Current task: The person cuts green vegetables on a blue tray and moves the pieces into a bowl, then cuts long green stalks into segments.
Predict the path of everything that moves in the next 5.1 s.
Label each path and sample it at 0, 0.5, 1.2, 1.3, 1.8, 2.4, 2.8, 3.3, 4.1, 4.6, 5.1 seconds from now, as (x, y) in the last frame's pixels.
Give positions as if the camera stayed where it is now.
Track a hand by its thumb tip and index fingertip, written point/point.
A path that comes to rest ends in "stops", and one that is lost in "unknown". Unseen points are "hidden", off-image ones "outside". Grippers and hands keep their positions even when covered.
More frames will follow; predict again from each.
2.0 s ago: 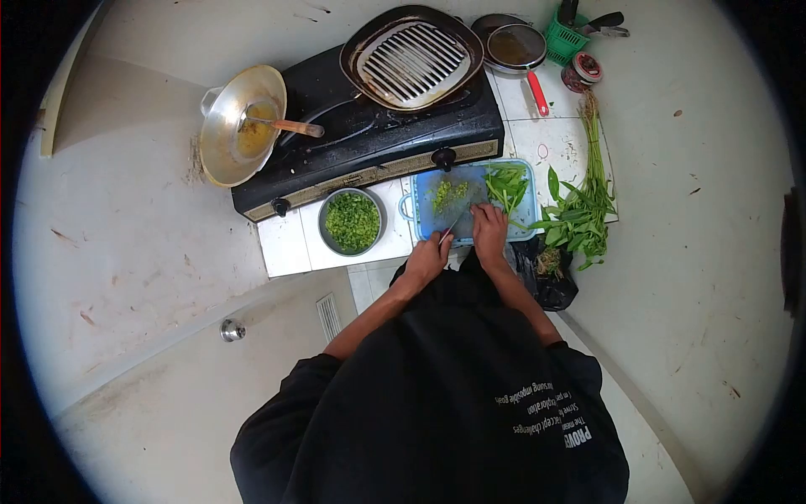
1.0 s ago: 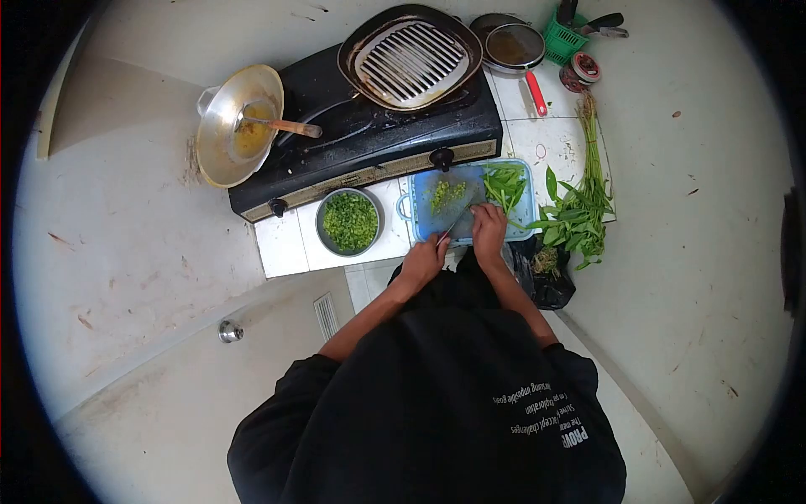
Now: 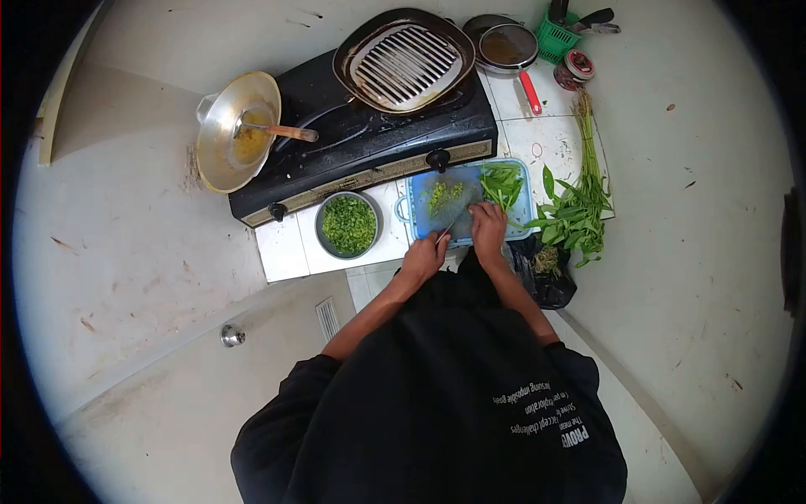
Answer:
small bunch of green stems: (471, 207) (471, 206) (472, 210) (473, 210) (509, 210) (512, 209) hidden hidden hidden hidden hidden
right hand: (475, 211)/(471, 205) (476, 210)/(472, 205) (471, 215)/(470, 208) (472, 214)/(471, 208) (508, 206)/(515, 206) (510, 209)/(514, 204) (523, 205)/(527, 201) (508, 200)/(510, 193) (506, 200)/(506, 191) (510, 203)/(510, 197) (514, 196)/(517, 186)

